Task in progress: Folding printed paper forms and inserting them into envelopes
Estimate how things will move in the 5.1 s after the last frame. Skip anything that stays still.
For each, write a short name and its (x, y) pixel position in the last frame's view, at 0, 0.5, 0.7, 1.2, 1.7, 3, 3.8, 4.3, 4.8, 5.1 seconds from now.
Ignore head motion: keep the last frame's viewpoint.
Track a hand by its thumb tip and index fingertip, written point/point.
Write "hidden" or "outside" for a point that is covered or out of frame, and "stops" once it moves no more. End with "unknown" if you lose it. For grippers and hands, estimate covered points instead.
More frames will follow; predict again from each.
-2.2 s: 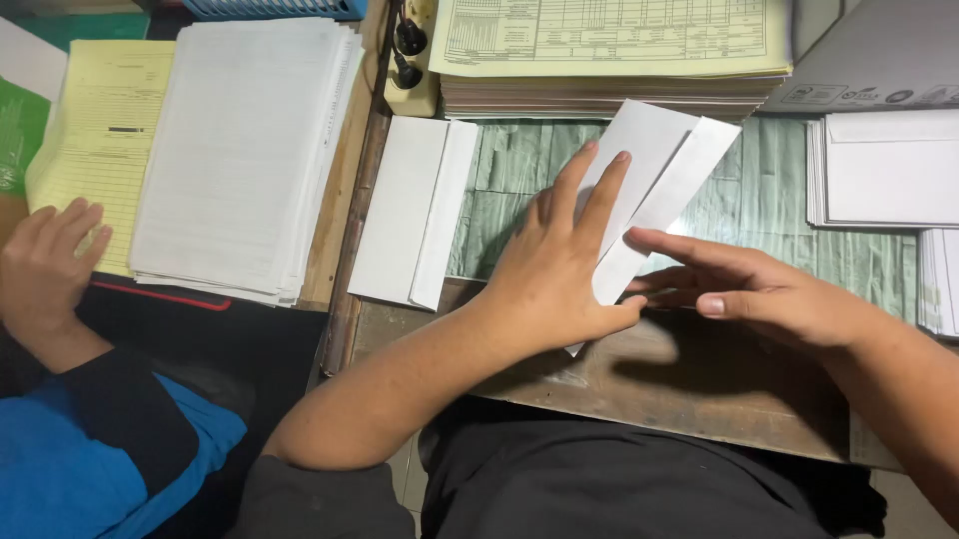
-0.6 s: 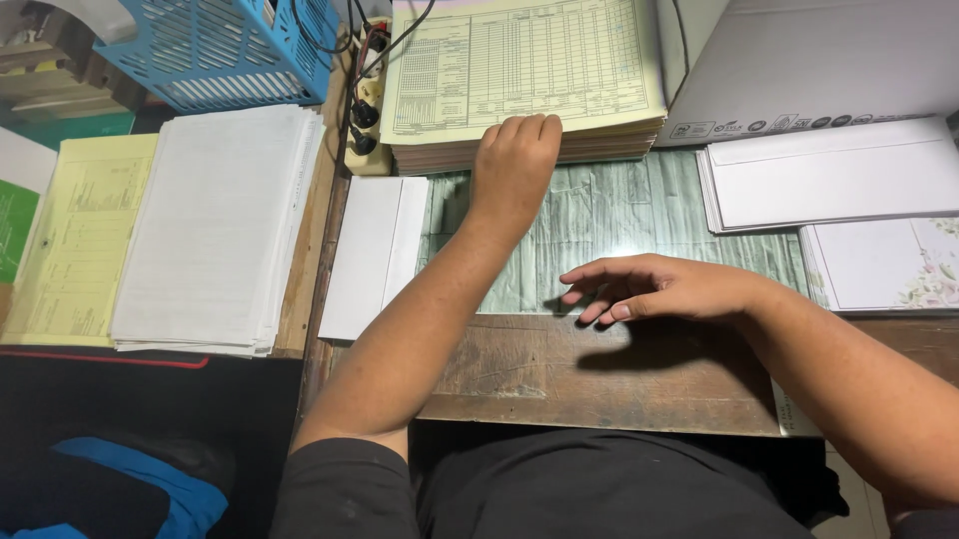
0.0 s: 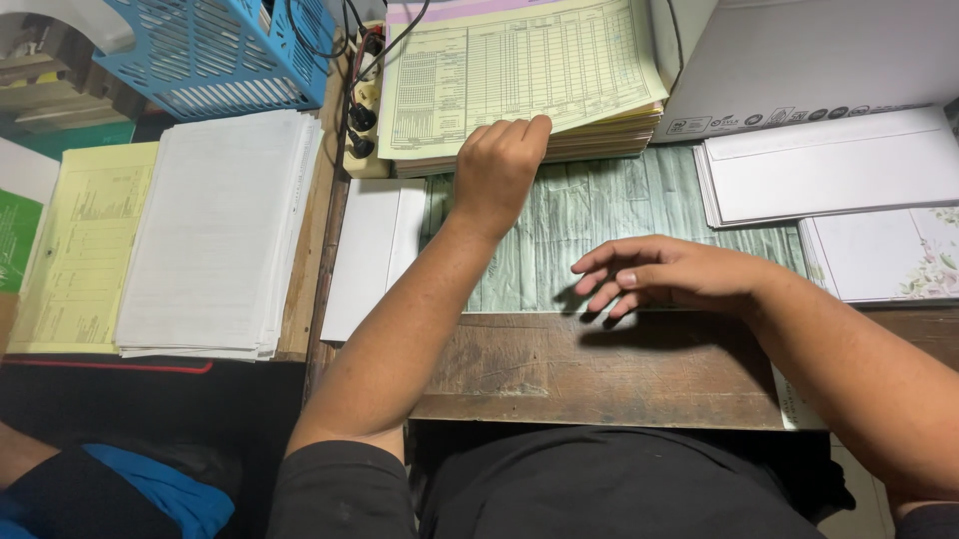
yellow printed form: (520, 75) (540, 237) (563, 264) (578, 249) (562, 252) (552, 253) stops
left hand: (530, 134)/(537, 144) (593, 301)/(591, 324) (602, 353)/(625, 341) (577, 312)/(574, 243) (581, 308)/(580, 242) (581, 316)/(569, 228) (582, 316)/(576, 231) stops
right hand: (615, 280)/(575, 274) (712, 149)/(662, 172) (674, 184)/(637, 197) (670, 200)/(705, 175) (637, 257)/(621, 236) (614, 272)/(610, 226) stops

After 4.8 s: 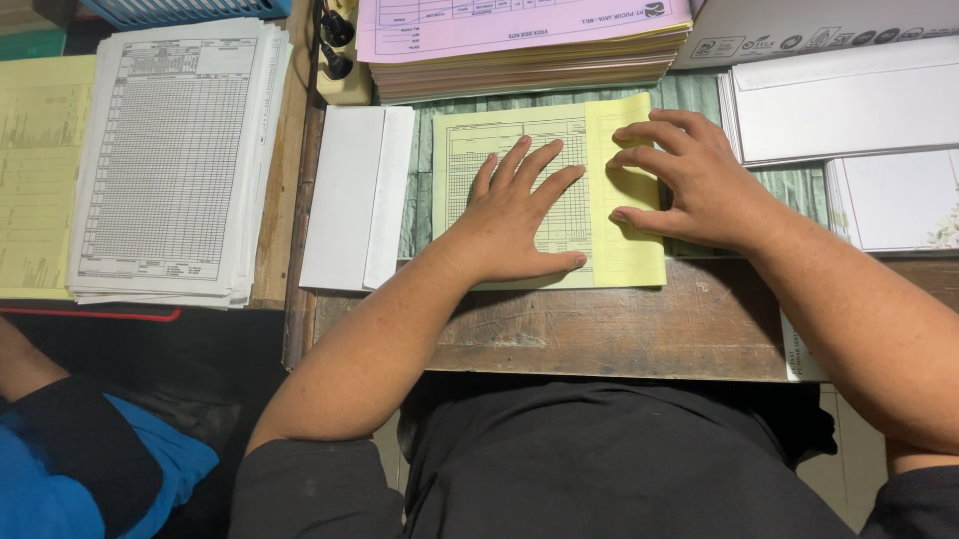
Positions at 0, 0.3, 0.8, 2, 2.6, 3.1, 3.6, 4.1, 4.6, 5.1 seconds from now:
yellow printed form: (557, 193) (558, 193) (553, 194) (549, 195) (544, 193) (546, 194) (545, 194) (548, 195) (566, 179) (572, 150)
left hand: (582, 264)/(579, 172) (582, 264)/(579, 172) (607, 266)/(591, 161) (608, 281)/(592, 158) (604, 281)/(589, 159) (603, 283)/(587, 162) (601, 282)/(586, 162) (607, 280)/(585, 147) (606, 230)/(557, 105) (407, 198)/(393, 44)
right hand: (613, 215)/(613, 164) (614, 213)/(612, 164) (611, 216)/(612, 164) (604, 233)/(632, 141) (657, 406)/(651, 299) (583, 213)/(584, 135) (594, 222)/(615, 121) (624, 182)/(672, 64) (641, 189)/(666, 94) (647, 205)/(659, 180)

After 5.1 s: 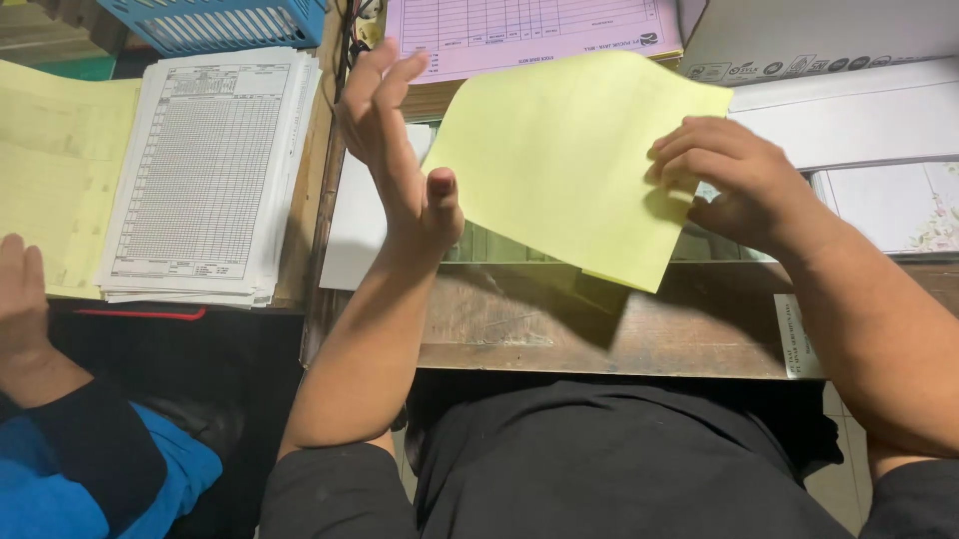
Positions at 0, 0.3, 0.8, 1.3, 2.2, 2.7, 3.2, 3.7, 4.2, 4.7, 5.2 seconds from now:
yellow printed form: (577, 162) (574, 205) (569, 205) (570, 204) (554, 207) stops
left hand: (437, 185)/(424, 61) (564, 215)/(554, 159) (592, 274)/(597, 209) (578, 245)/(566, 215) (582, 254)/(575, 176) (584, 255)/(574, 174) (586, 254)/(575, 173) (588, 268)/(575, 172) (587, 280)/(574, 171) stops
right hand: (647, 211)/(658, 188) (655, 235)/(645, 225) (640, 197)/(650, 136) (623, 215)/(610, 194) (601, 243)/(595, 190) (615, 272)/(609, 161) (615, 272)/(613, 161) (615, 273)/(613, 161) (617, 293)/(608, 163) (610, 308)/(585, 175) (590, 250)/(593, 162)

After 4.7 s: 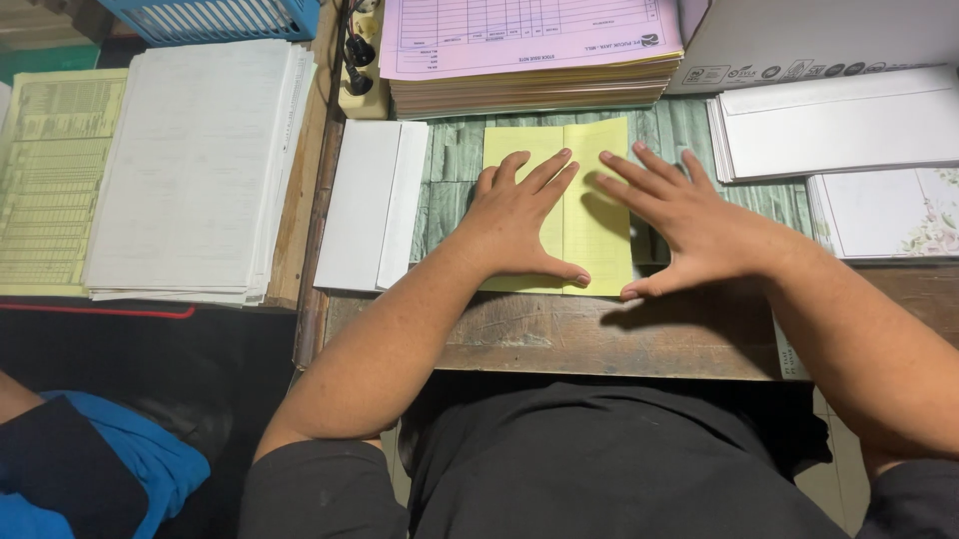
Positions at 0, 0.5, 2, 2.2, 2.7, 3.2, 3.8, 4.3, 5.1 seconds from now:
yellow printed form: (556, 207) (555, 209) (556, 209) (557, 210) (556, 208) (556, 206) (633, 114) (579, 192) (577, 218)
left hand: (590, 283)/(572, 171) (589, 285)/(571, 168) (590, 285)/(569, 167) (591, 286)/(570, 166) (591, 285)/(570, 164) (592, 280)/(573, 141) (487, 121)/(510, 110) (532, 187)/(524, 165) (555, 216)/(585, 178)
right hand: (611, 308)/(587, 173) (590, 249)/(595, 160) (610, 286)/(614, 153) (613, 241)/(621, 134) (614, 191)/(626, 130) (611, 201)/(683, 87) (679, 162)/(691, 147) (648, 201)/(608, 196) (618, 229)/(615, 206)

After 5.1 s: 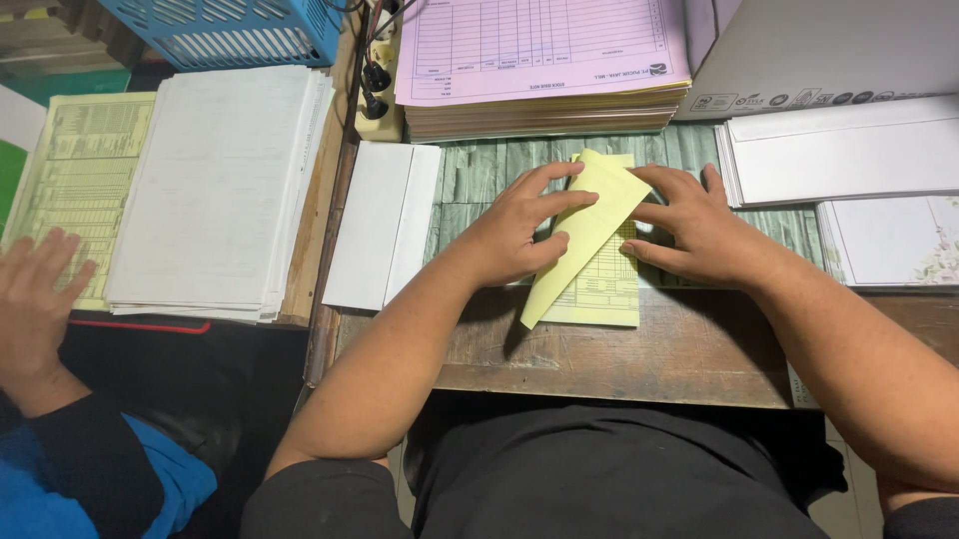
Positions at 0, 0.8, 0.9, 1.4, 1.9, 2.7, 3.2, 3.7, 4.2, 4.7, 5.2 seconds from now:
left hand: (563, 238)/(592, 201) (596, 260)/(585, 181) (598, 266)/(588, 202) (590, 284)/(600, 214) (584, 285)/(600, 214) (586, 288)/(601, 213) (587, 288)/(602, 211) (587, 290)/(600, 213) (586, 290)/(600, 210) (586, 289)/(599, 211) (572, 332)/(567, 185)
right hand: (625, 251)/(622, 227) (631, 264)/(626, 208) (631, 265)/(622, 208) (632, 263)/(624, 212) (632, 266)/(628, 207) (631, 268)/(628, 196) (634, 274)/(631, 197) (621, 293)/(617, 179) (609, 295)/(605, 188) (608, 293)/(607, 194) (607, 294)/(606, 196)

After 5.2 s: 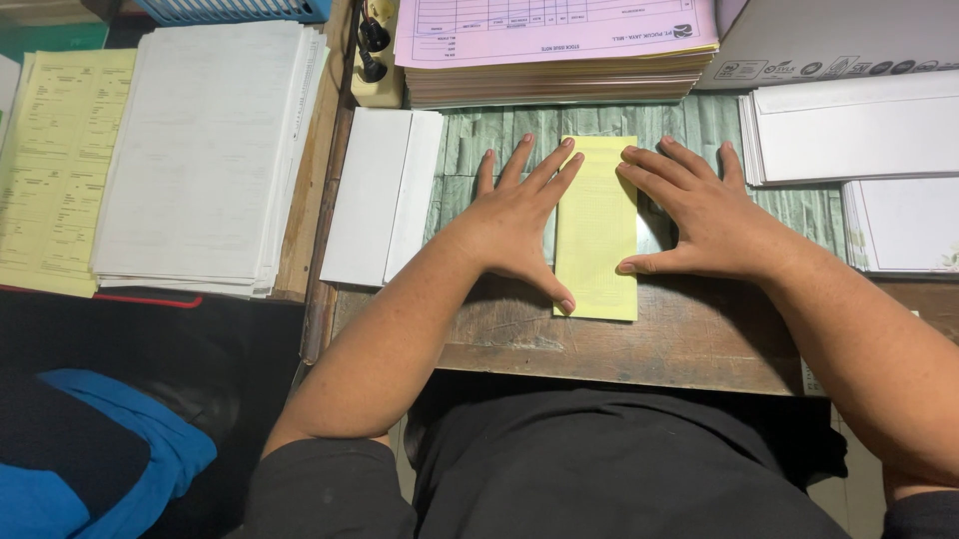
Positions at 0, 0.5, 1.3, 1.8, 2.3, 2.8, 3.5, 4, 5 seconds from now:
white envelope: (869, 127) (869, 127) (869, 127) (869, 127) (869, 127) (869, 127) (869, 127) (896, 120) (669, 205)
left hand: (580, 314)/(579, 158) (575, 321)/(575, 153) (649, 278)/(600, 170) (623, 314)/(571, 193) (608, 425)/(569, 335) (605, 245)/(604, 155) (632, 286)/(626, 174) (625, 280)/(619, 169) (640, 277)/(636, 190)
right hand: (617, 275)/(620, 171) (616, 276)/(620, 171) (619, 275)/(619, 165) (614, 269)/(619, 171) (611, 252)/(620, 165) (618, 250)/(623, 169) (712, 151)/(713, 121) (817, 191)/(800, 144) (694, 200)/(682, 128)

